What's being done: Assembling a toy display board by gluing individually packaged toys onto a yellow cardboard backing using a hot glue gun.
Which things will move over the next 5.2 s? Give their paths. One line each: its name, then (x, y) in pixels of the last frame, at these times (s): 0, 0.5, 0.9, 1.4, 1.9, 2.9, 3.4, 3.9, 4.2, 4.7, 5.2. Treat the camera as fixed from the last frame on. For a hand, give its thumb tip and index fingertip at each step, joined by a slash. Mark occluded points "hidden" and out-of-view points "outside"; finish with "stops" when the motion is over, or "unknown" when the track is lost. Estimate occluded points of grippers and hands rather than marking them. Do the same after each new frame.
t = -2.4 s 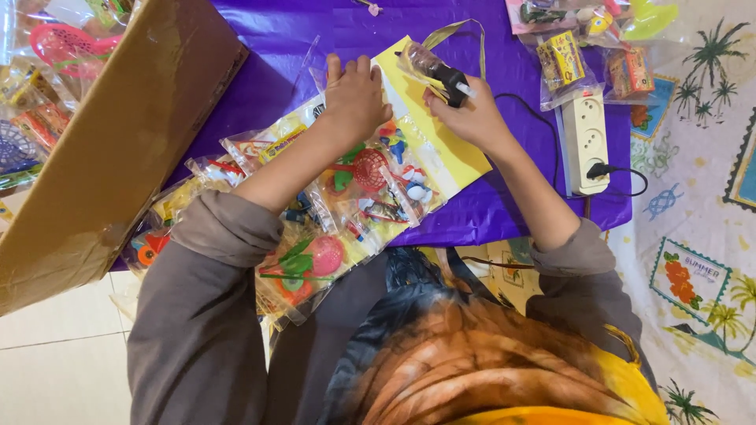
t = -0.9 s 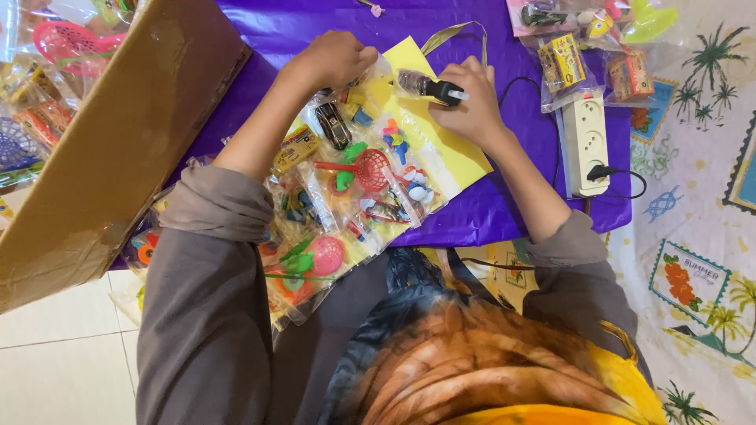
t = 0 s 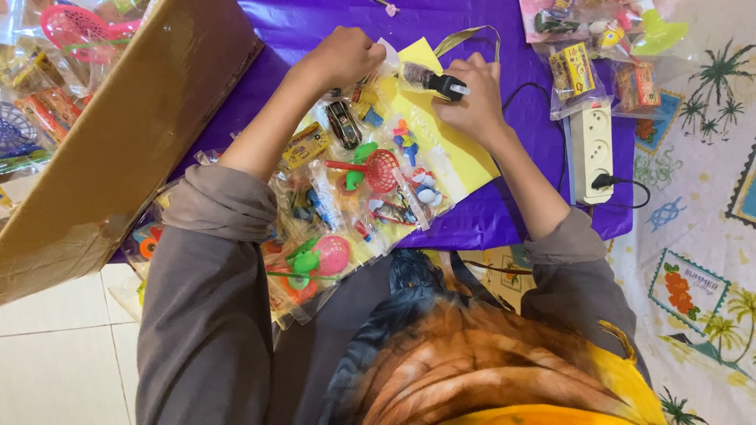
hot glue gun: (435, 83) (436, 83) (437, 82) (439, 86) (441, 88) (476, 100) (480, 99) (480, 96) (481, 95) (476, 82) (486, 79)
clear packet with orange snack and small blue toy: (369, 98) (369, 99) (369, 99) (371, 99) (371, 99) (352, 86) (349, 84) (349, 86) (354, 87) (355, 92) (351, 97)
left hand: (375, 51)/(353, 54) (375, 52)/(353, 55) (376, 52)/(354, 57) (379, 53)/(355, 60) (377, 55)/(355, 63) (400, 121)/(393, 76) (404, 116)/(392, 96) (396, 115)/(392, 96) (378, 118)/(384, 125) (396, 109)/(399, 110) (395, 109)/(398, 106)
right hand: (441, 100)/(452, 104) (443, 101)/(455, 107) (445, 101)/(460, 104) (446, 105)/(462, 106) (448, 108)/(465, 110) (469, 122)/(470, 126) (473, 120)/(469, 125) (477, 120)/(469, 120) (474, 119)/(467, 119) (470, 111)/(462, 106) (473, 111)/(463, 105)

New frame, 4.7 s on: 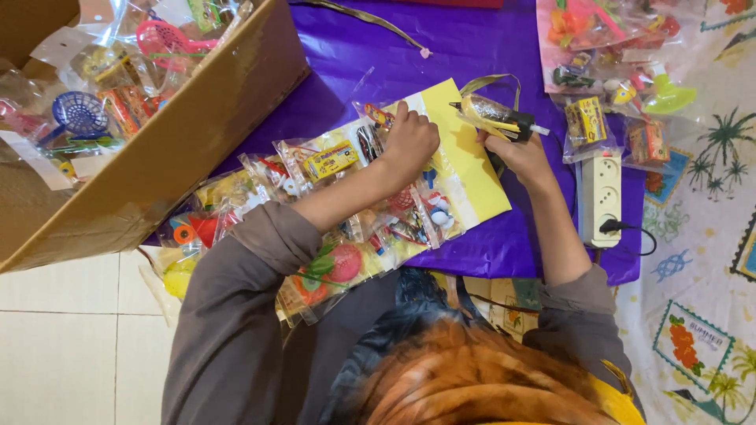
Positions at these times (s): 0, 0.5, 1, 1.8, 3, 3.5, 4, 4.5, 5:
hot glue gun: (496, 119) (505, 118) (505, 139) (468, 127) (466, 128) (468, 130) (466, 138) (495, 138) (496, 140)
left hand: (420, 136)/(423, 138) (420, 137)/(423, 134) (424, 119)/(418, 123) (422, 103)/(411, 109) (423, 103)/(410, 110) (424, 102)/(410, 109) (424, 105)/(412, 116) (423, 129)/(422, 120) (425, 149)/(424, 126)
right hand: (488, 144)/(481, 139) (491, 144)/(483, 138) (494, 158)/(493, 156) (472, 143)/(483, 147) (472, 143)/(485, 147) (475, 145)/(489, 147) (473, 152)/(479, 152) (491, 152)/(501, 151) (491, 151)/(497, 153)

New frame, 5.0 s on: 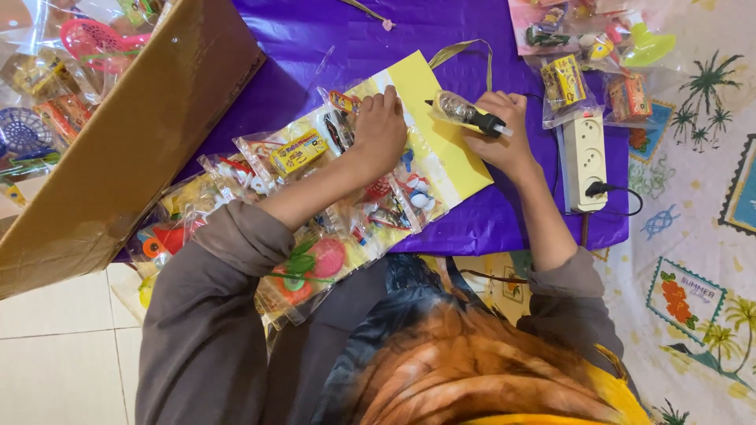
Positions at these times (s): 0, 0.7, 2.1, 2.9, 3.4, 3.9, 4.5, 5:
hot glue gun: (469, 114) (463, 119) (471, 120) (441, 118) stops
left hand: (397, 131)/(394, 108) (391, 132)/(393, 119) (390, 112)/(395, 112) (389, 102)/(390, 109) (392, 101)/(392, 107) stops
right hand: (466, 127)/(472, 129) (458, 131)/(467, 133) (465, 134)/(473, 137) (448, 130)/(450, 131) (448, 132)/(453, 135) (447, 131)/(456, 137) (448, 136)/(459, 140) (450, 136)/(460, 141)

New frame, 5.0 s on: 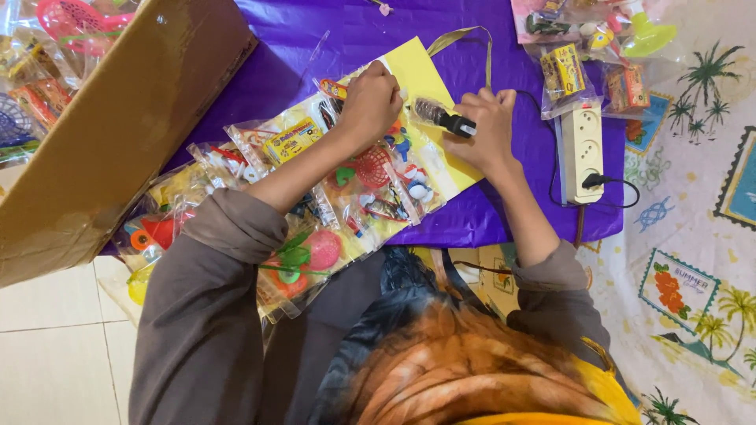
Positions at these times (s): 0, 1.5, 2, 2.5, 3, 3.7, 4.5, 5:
hot glue gun: (444, 117) (395, 57) (396, 69) (429, 75) (462, 101) (436, 91) (429, 100) (463, 134)
clear packet with orange snack and small blue toy: (345, 93) (362, 102) stops
left hand: (396, 94)/(394, 103) (405, 154)/(404, 129) (404, 162)/(408, 129) (410, 145)/(406, 134) (415, 137)/(413, 128) (422, 161)/(406, 131) (409, 148)/(408, 143) (396, 127)/(400, 128)
right hand: (451, 129)/(462, 135) (388, 73)/(402, 75) (394, 88)/(393, 72) (411, 95)/(415, 90) (443, 117)/(442, 114) (415, 109)/(423, 101) (415, 120)/(416, 112) (453, 153)/(453, 148)

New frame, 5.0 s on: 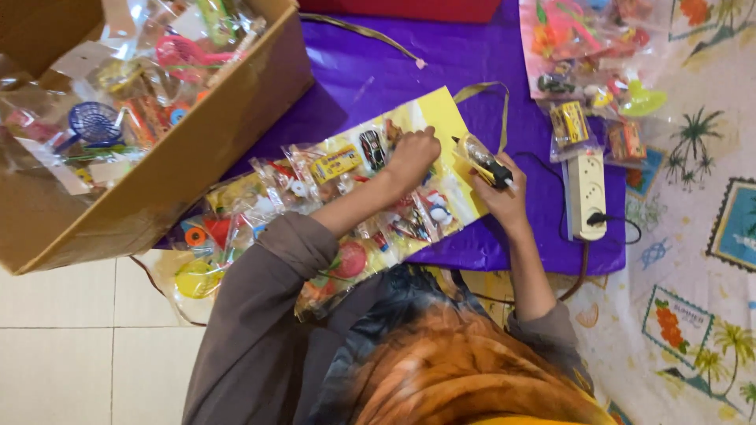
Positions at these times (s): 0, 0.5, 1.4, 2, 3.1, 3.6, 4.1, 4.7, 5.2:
hot glue gun: (484, 162) (468, 163) (461, 163) (490, 153) (502, 166) stops
left hand: (424, 153)/(428, 154) (422, 146)/(424, 145) (424, 150)/(427, 150) (429, 158)/(431, 161) (427, 159)/(431, 156) (433, 154)/(434, 149) (433, 158)/(433, 155) (419, 154)/(410, 145) (87, 138)/(86, 147)
right hand: (474, 178)/(475, 173) (463, 179)/(471, 175) (457, 183)/(468, 174) (486, 173)/(493, 160) (447, 170)/(439, 146) (447, 170)/(439, 145) (447, 167)/(442, 150) (440, 136)/(448, 154) (368, 131)/(373, 140)

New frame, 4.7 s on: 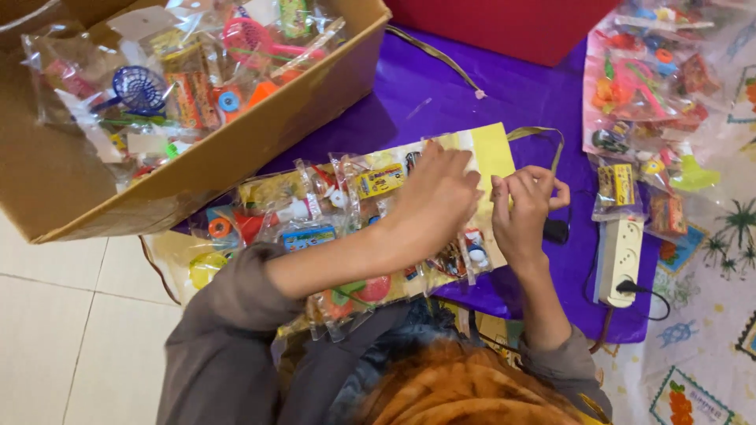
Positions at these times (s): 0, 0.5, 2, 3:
clear toy packet with red-orange wafer: (191, 98) (191, 98) (213, 101) (248, 46)
left hand: (479, 195)/(470, 183) (148, 119)/(142, 126) (257, 202)/(252, 212) (277, 196)/(232, 183)
right hand: (494, 177)/(498, 197) (432, 161)/(435, 172) (222, 110)/(191, 92) (269, 83)/(250, 61)

